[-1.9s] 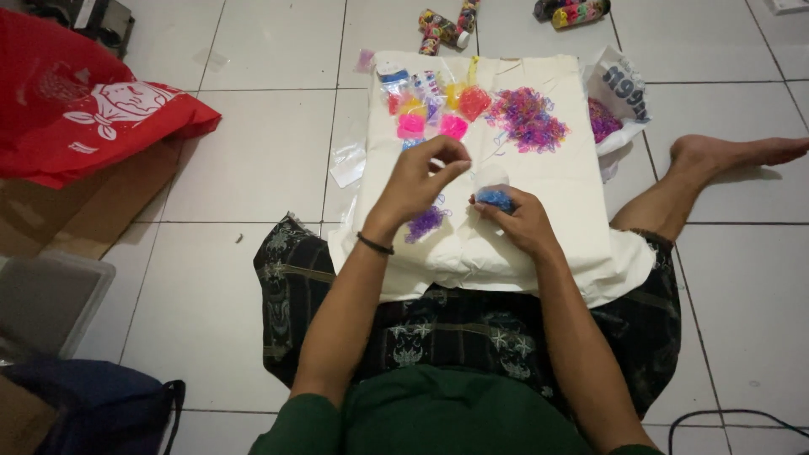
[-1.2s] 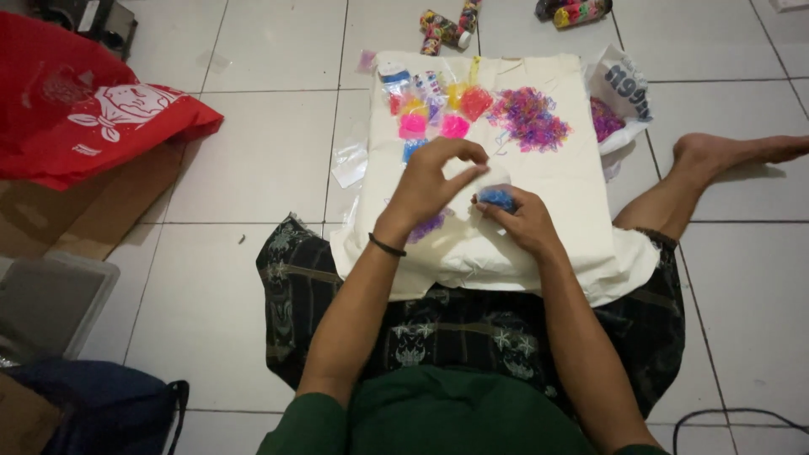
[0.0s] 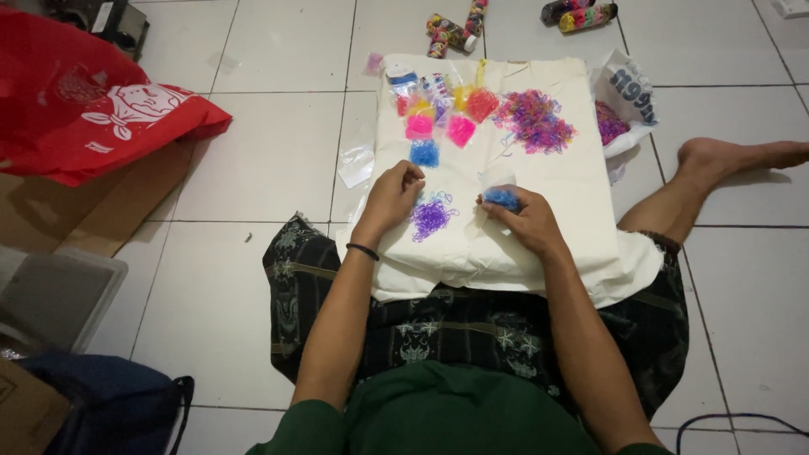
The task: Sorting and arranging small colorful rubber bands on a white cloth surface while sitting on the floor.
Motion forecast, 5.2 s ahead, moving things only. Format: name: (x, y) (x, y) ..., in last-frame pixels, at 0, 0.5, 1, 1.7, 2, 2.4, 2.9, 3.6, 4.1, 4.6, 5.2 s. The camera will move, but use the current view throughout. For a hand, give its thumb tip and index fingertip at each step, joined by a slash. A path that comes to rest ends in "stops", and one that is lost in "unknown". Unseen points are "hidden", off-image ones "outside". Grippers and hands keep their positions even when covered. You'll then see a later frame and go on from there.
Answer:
small clear bag of blue rubber bands: (501, 196) (500, 197) (500, 197) (507, 195) (495, 191) (501, 194) (481, 203) (486, 190) stops
left hand: (424, 186)/(423, 178) (495, 175)/(499, 158) (495, 177)/(499, 165) (497, 187)/(499, 181) (519, 203)/(506, 147) (495, 191)/(493, 182) (478, 190)/(479, 183) (429, 176)/(425, 164) (415, 199)/(418, 195) (419, 189)/(423, 179) (437, 179)/(437, 167)

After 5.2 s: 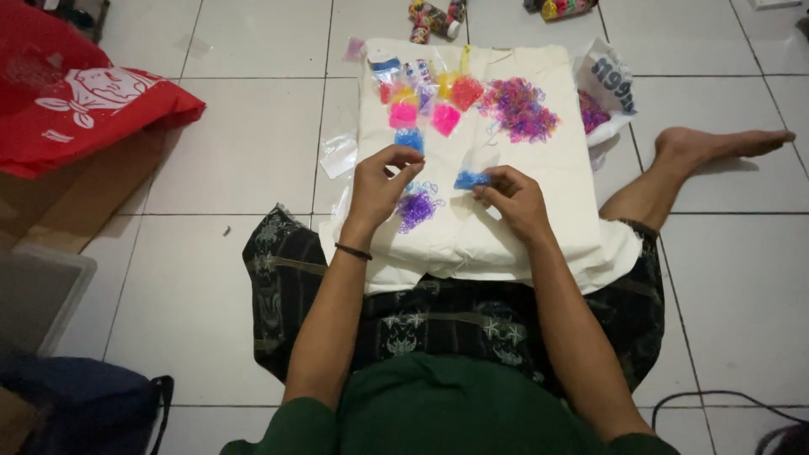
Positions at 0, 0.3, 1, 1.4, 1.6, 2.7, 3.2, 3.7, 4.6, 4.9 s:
left hand: (423, 167)/(423, 155) (464, 158)/(462, 146) (420, 164)/(423, 154) (404, 183)/(405, 176) (405, 186)/(405, 180) (462, 152)/(460, 148) (408, 172)/(411, 166) (415, 166)/(412, 165) (408, 178)/(410, 173) (412, 187)/(409, 183)

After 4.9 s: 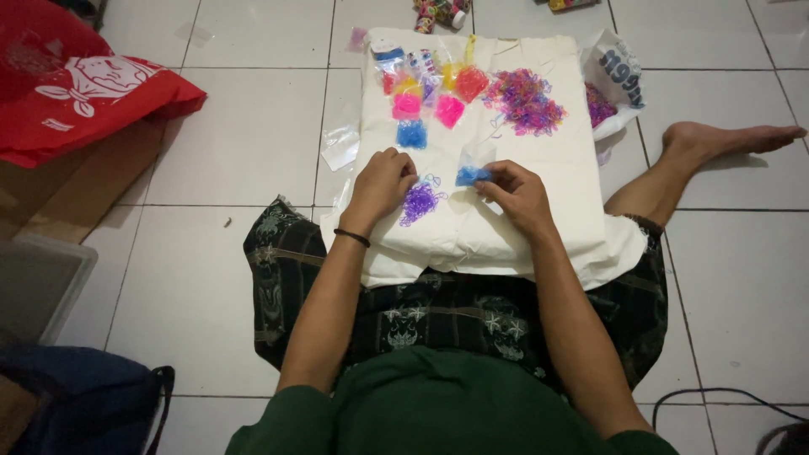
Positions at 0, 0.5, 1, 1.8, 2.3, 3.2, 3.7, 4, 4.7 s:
left hand: (415, 179)/(412, 175) (416, 157)/(417, 151) (467, 141)/(470, 127) (453, 133)/(452, 123) (406, 180)/(409, 173) (446, 137)/(442, 133) (473, 137)/(471, 133) (464, 128)/(468, 121) (420, 175)/(416, 171)

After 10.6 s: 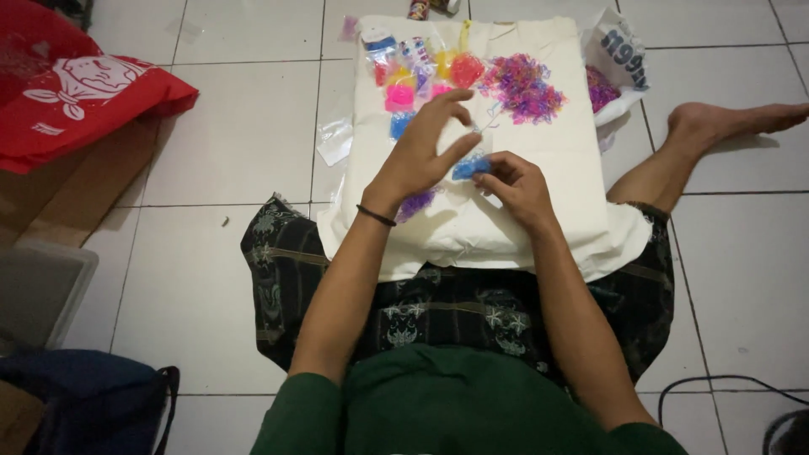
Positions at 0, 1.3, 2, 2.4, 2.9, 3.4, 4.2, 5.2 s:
small clear bag of blue rubber bands: (471, 166) (487, 178) (486, 181) (485, 178) (489, 173) stops
left hand: (482, 141)/(474, 122) (501, 183)/(493, 155) (504, 185)/(495, 153) (503, 182)/(491, 147) (495, 179)/(489, 149) (495, 179)/(489, 148) (470, 165)/(483, 147) (492, 177)/(484, 146)
right hand: (479, 179)/(479, 166) (512, 136)/(505, 143) (491, 162)/(500, 173) (493, 160)/(490, 164) (501, 156)/(499, 167) (505, 160)/(502, 169) (506, 169)/(493, 160) (503, 149)/(502, 159)

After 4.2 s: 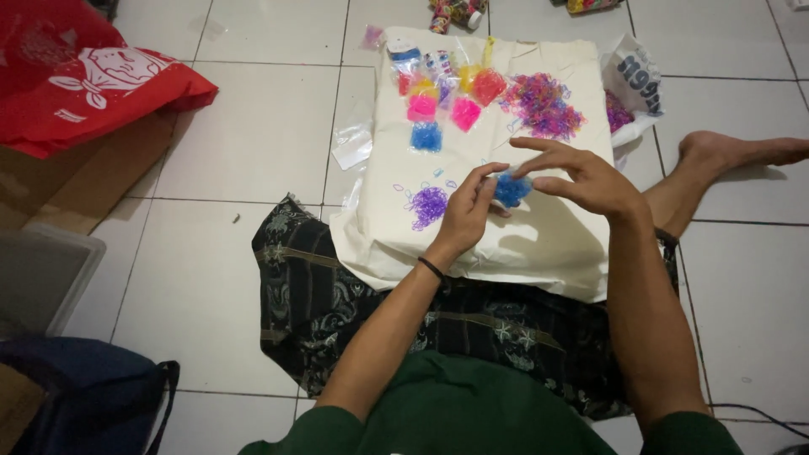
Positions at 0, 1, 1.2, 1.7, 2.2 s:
small clear bag of blue rubber bands: (511, 188) (505, 186) (505, 187) (518, 190) (537, 181)
left hand: (489, 180)/(503, 163) (510, 193)/(503, 162) (505, 194)/(499, 166) (506, 197)/(476, 142) (511, 198)/(506, 192)
right hand: (527, 187)/(514, 177) (524, 167)/(522, 177) (544, 145)/(535, 141) (499, 190)/(490, 162) (507, 180)/(519, 165)

